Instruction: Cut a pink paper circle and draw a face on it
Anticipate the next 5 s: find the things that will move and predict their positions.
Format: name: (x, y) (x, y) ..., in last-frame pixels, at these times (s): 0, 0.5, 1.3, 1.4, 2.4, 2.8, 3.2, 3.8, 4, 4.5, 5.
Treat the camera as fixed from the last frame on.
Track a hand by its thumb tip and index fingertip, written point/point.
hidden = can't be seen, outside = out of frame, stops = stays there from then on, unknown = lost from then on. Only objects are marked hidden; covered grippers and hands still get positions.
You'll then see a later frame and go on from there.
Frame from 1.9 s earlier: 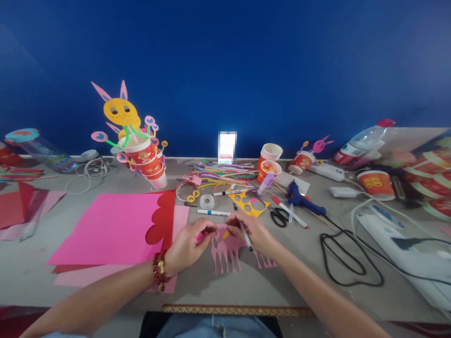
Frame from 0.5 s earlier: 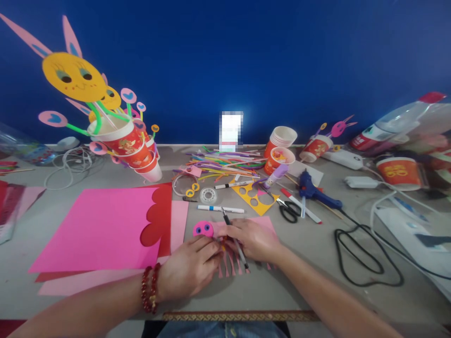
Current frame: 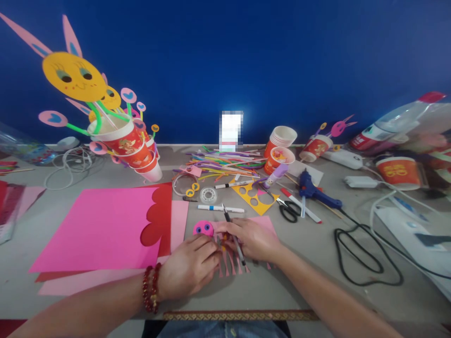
black and white pen: (235, 238) (234, 235) (236, 238) (237, 237) (256, 248) (252, 250) (256, 250) (254, 251) (254, 251) (253, 253) (252, 261)
right hand: (227, 240)/(215, 229) (233, 239)/(215, 226) (231, 238)/(216, 228) (230, 237)/(216, 229) (240, 237)/(241, 244) (237, 240)/(234, 238) (242, 240)/(240, 246) (240, 241)/(238, 245) (239, 240)/(237, 245) (238, 241)/(236, 246) (239, 247)/(237, 253)

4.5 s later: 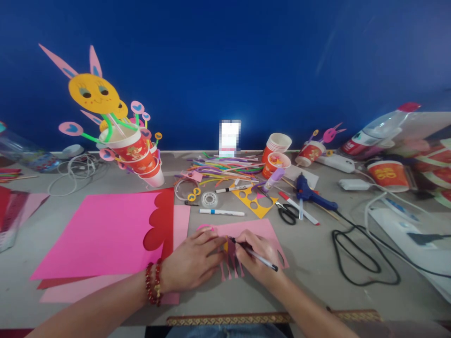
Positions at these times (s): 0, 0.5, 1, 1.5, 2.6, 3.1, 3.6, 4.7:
black and white pen: (254, 254) (254, 262) (255, 269) (255, 279) (258, 256) (251, 262) (250, 231) (241, 229)
left hand: (220, 269)/(226, 257) (218, 269)/(228, 256) (219, 268)/(230, 255) (219, 266)/(227, 256) (217, 266)/(227, 254) (222, 274)/(229, 258) (233, 297)/(233, 259) (232, 298)/(230, 264)
right hand: (239, 243)/(238, 248) (241, 248)/(239, 255) (240, 253)/(240, 263) (240, 260)/(240, 270) (242, 244)/(236, 237) (236, 246)/(227, 241) (236, 238)/(230, 240) (232, 238)/(228, 244)

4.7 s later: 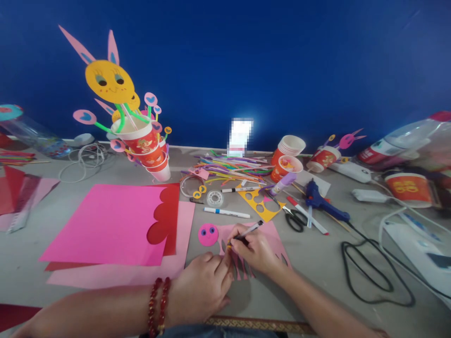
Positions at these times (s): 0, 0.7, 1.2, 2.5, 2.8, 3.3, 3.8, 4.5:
black and white pen: (247, 232) (248, 231) (250, 228) (253, 228) (252, 229) (254, 229) (262, 231) (253, 286)
left hand: (233, 301)/(232, 265) (234, 301)/(233, 265) (234, 302)/(233, 266) (234, 302)/(233, 265) (233, 302)/(234, 264) (233, 302)/(234, 266) (218, 260)/(232, 251) (216, 254)/(237, 245)
right hand: (236, 240)/(232, 245) (237, 236)/(234, 242) (238, 234)/(235, 240) (238, 232)/(235, 239) (238, 232)/(235, 240) (239, 231)/(236, 238) (244, 231)/(239, 231) (243, 265)/(233, 263)

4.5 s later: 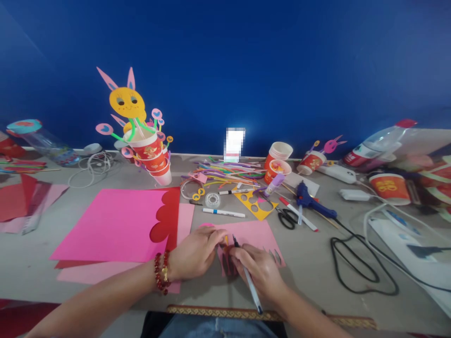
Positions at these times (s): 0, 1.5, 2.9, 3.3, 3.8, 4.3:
black and white pen: (247, 275) (251, 247) (249, 248) stops
left hand: (213, 248)/(232, 238) (210, 239)/(230, 230) (211, 239)/(230, 231) (210, 239)/(230, 231) (213, 240)/(231, 236) (214, 241)/(231, 236)
right hand: (238, 257)/(229, 256) (236, 244)/(232, 248) (234, 244)/(232, 250) (235, 246)/(233, 252) (235, 248)/(233, 253) (237, 251)/(234, 256)

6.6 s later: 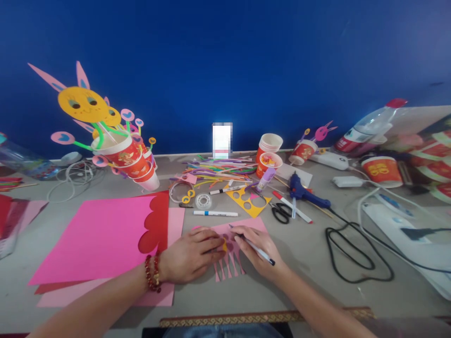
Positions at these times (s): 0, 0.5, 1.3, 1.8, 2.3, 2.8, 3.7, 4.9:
black and white pen: (253, 245) (253, 246) (253, 245) (250, 244) (250, 245) (250, 247) (251, 263) (251, 272)
right hand: (238, 238)/(231, 234) (238, 239)/(230, 234) (237, 240)/(235, 244) (235, 240)/(233, 242) (236, 240)/(233, 243) (236, 242)/(234, 246) (236, 255)/(235, 260) (239, 266)/(235, 270)

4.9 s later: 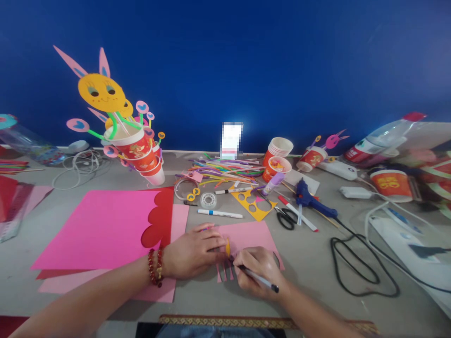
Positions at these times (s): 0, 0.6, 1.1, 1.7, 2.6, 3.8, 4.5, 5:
black and white pen: (255, 276) (258, 256) (256, 256) (249, 230) (244, 232) (247, 229) (253, 227) (279, 245)
left hand: (215, 262)/(232, 255) (217, 263)/(233, 254) (226, 271)/(230, 261) (225, 282)/(230, 263) (230, 287)/(228, 266) (230, 290)/(228, 264) (231, 287)/(229, 263) (213, 252)/(228, 249)
right hand: (243, 269)/(239, 272) (242, 245)/(235, 241) (240, 245)/(234, 242) (236, 235)/(236, 243) (234, 237)/(233, 245) (235, 231)/(235, 240) (238, 228)/(239, 238) (256, 242)/(255, 250)

